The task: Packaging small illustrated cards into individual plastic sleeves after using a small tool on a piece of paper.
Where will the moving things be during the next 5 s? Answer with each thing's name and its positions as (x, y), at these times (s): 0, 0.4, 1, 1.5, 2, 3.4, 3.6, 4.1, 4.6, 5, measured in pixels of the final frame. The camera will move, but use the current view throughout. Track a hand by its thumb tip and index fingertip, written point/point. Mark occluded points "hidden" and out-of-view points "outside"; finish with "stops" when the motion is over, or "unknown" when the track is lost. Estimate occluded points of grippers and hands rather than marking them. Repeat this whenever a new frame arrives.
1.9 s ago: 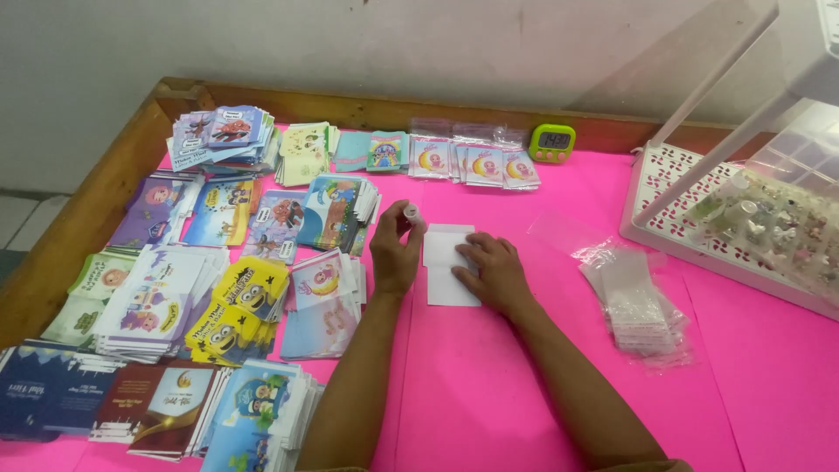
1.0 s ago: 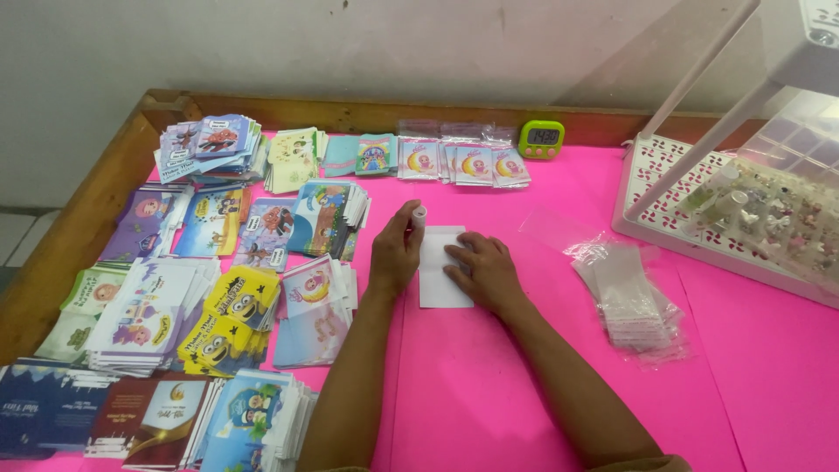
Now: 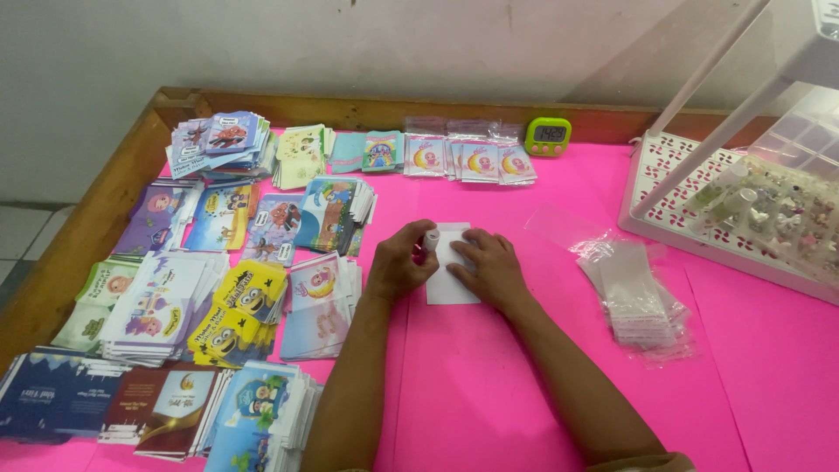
small glue stick: (430, 240) (425, 225) (423, 210) (422, 212) (430, 207) (461, 205) (470, 205) (461, 219) (412, 198) (391, 200)
left hand: (429, 251)/(432, 225) (426, 232)/(426, 211) (424, 219)/(421, 198) (426, 219)/(420, 198) (431, 214)/(429, 193) (461, 215)/(461, 192) (468, 217)/(471, 192) (466, 224)/(460, 193) (412, 210)/(406, 193) (398, 212)/(384, 198)

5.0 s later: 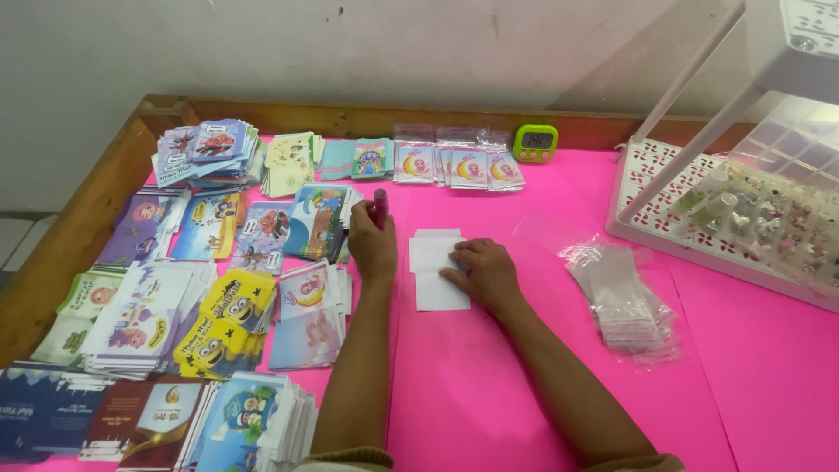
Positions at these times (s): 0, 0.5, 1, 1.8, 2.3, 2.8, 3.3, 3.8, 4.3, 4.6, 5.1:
left hand: (388, 218)/(373, 205) (390, 254)/(391, 243) (401, 248)/(406, 240) (407, 244)/(413, 228) (411, 246)/(413, 228) (413, 252)/(416, 228) (416, 254)/(419, 227) (418, 271)/(420, 234) (412, 252)/(415, 233) (412, 249)/(421, 221) (413, 249)/(423, 225)
right hand: (447, 269)/(452, 257) (445, 269)/(451, 254) (447, 268)/(453, 252) (449, 269)/(445, 249) (447, 269)/(445, 247) (447, 269)/(444, 248) (448, 270)/(445, 249) (448, 270)/(445, 249) (445, 268)/(452, 234) (446, 269)/(452, 230) (446, 270)/(462, 219)

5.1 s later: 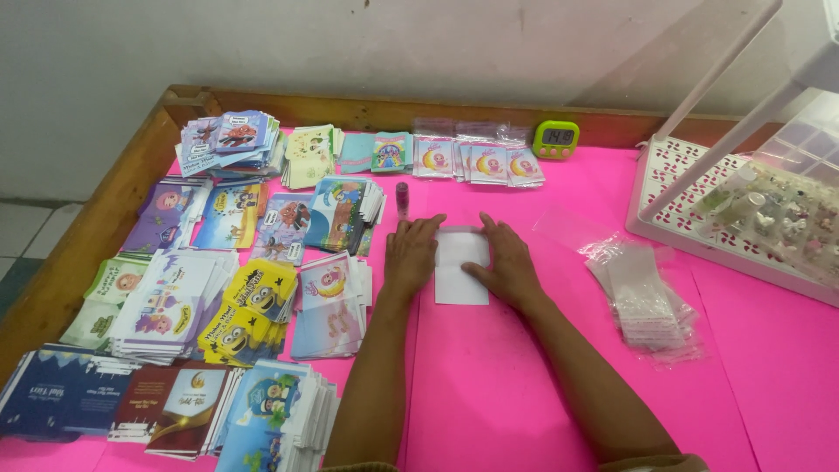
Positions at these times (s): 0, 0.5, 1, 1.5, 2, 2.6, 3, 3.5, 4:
left hand: (432, 242)/(443, 219) (432, 241)/(449, 238) (437, 240)/(456, 239) (431, 241)/(445, 239) (433, 245)/(441, 239) (432, 253)/(441, 239) (433, 251)/(437, 240) (427, 261)/(438, 241) (440, 268)/(440, 240)
right hand: (465, 264)/(482, 213) (465, 264)/(466, 237) (465, 264)/(462, 237) (466, 264)/(469, 236) (462, 304)/(470, 239) (463, 308)/(470, 239) (463, 295)/(470, 239) (462, 277)/(470, 238) (464, 273)/(470, 238)

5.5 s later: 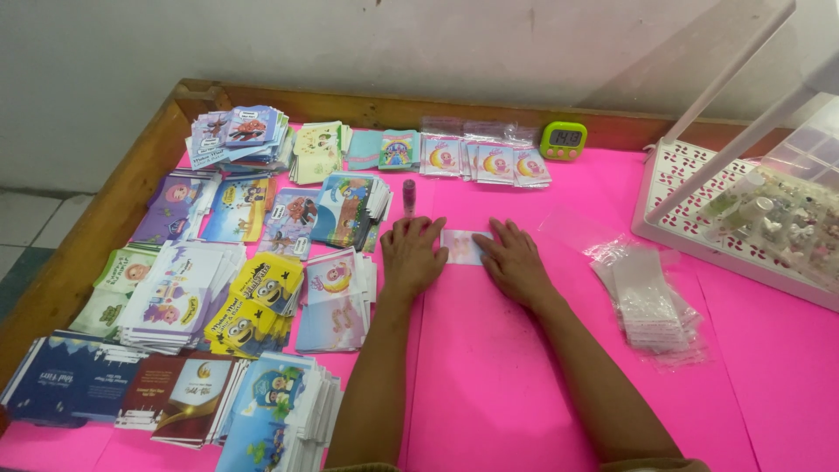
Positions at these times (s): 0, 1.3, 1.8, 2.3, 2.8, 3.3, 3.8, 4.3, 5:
moon-illustrated paper envelope card: (467, 248) (470, 250) (490, 271) (484, 254) (484, 255) (465, 239) (464, 244) (464, 249) (468, 259)
clear plastic sleeve: (578, 233) (578, 233) (578, 233) (570, 235) (545, 232) (532, 219) (476, 235) (475, 242) (488, 247)
left hand: (443, 249)/(443, 222) (450, 246)/(449, 221) (475, 247)/(473, 232) (477, 258)/(475, 242) (477, 257)/(474, 250) (452, 242)/(447, 204) (457, 230)/(456, 244) (461, 236)/(457, 247) (470, 255)/(468, 251)
right hand: (483, 259)/(475, 236) (484, 256)/(497, 215) (491, 251)/(502, 243) (518, 244)/(541, 215) (513, 241)/(532, 224) (519, 241)/(513, 235) (488, 252)/(481, 253) (486, 254)/(481, 254) (506, 235)/(532, 205)

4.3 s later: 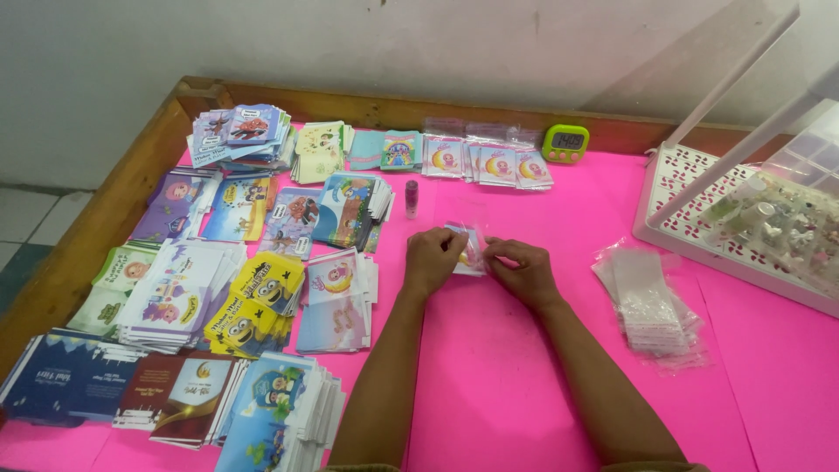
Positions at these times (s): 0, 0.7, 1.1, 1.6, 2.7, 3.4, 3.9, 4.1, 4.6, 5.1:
moon-illustrated paper envelope card: (465, 250) (470, 261) (470, 261) (471, 239) (466, 231) (472, 237) (476, 242) (476, 244) (487, 255) (489, 258)
clear plastic sleeve: (477, 244) (490, 250) (495, 249) (495, 265) (491, 280) (499, 279) (496, 279) (496, 278) stops
left hand: (463, 238)/(458, 249) (471, 257)/(470, 253) (472, 257)/(470, 256) (472, 240)/(471, 236) (465, 241)/(462, 227) (468, 243)/(466, 233) (468, 243)/(464, 209) (462, 240)/(464, 211) (480, 254)/(474, 227) (472, 245)/(475, 228)
right hand: (487, 256)/(483, 256) (508, 237)/(534, 207) (510, 236)/(514, 224) (500, 242)/(500, 238) (486, 253)/(484, 246) (496, 249)/(499, 239) (492, 259)/(494, 230) (496, 259)/(496, 234) (493, 253)/(495, 230) (493, 273)/(488, 241)

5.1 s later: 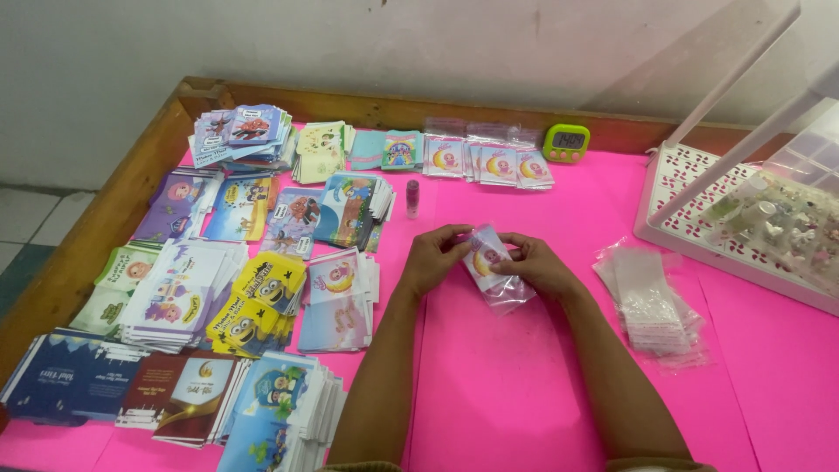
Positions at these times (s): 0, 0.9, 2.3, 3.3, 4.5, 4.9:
moon-illustrated paper envelope card: (488, 258) (491, 263) (484, 270) (487, 274) (491, 242) (493, 238)
clear plastic sleeve: (498, 273) (494, 270) (484, 268) (487, 270) (491, 243) (493, 238)
left hand: (472, 245)/(475, 228) (470, 241)/(469, 235) (472, 245)/(465, 244) (473, 248)/(471, 245) (470, 242)/(457, 209) (470, 249)/(472, 233)
right hand: (492, 273)/(487, 241) (495, 264)/(490, 250) (486, 279)/(481, 260) (487, 280)/(480, 260) (494, 255)/(492, 244) (494, 251)/(494, 240)

